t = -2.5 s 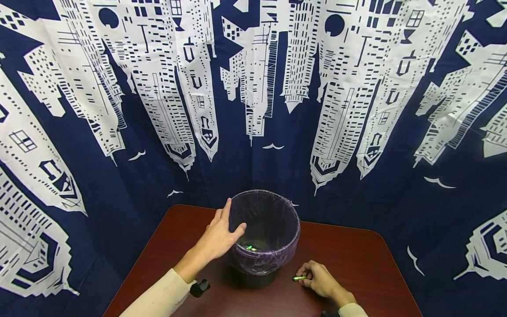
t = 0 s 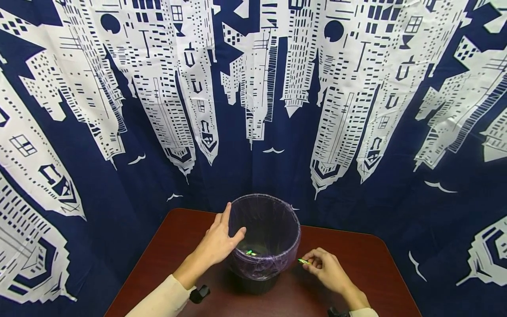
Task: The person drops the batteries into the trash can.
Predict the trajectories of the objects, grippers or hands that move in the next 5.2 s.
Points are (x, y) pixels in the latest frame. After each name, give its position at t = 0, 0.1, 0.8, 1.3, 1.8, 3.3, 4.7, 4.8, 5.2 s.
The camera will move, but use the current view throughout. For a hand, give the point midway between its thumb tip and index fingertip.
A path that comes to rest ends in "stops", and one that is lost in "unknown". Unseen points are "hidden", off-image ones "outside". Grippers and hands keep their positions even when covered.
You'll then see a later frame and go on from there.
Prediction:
small green battery: (304, 262) (304, 260) (314, 246) (319, 236) (319, 223) (272, 197) hidden hidden hidden
right hand: (308, 264) (309, 262) (318, 250) (323, 240) (324, 226) (277, 200) (267, 200) (268, 200) (278, 201)

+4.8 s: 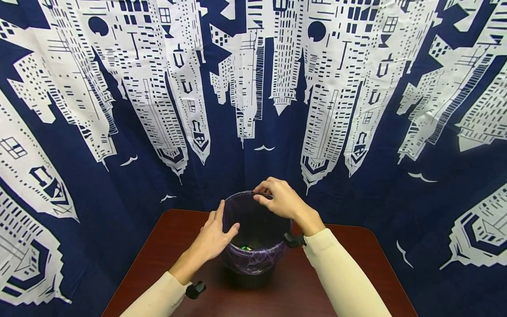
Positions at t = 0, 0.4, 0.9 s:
right hand: (260, 196) (269, 196) (283, 200)

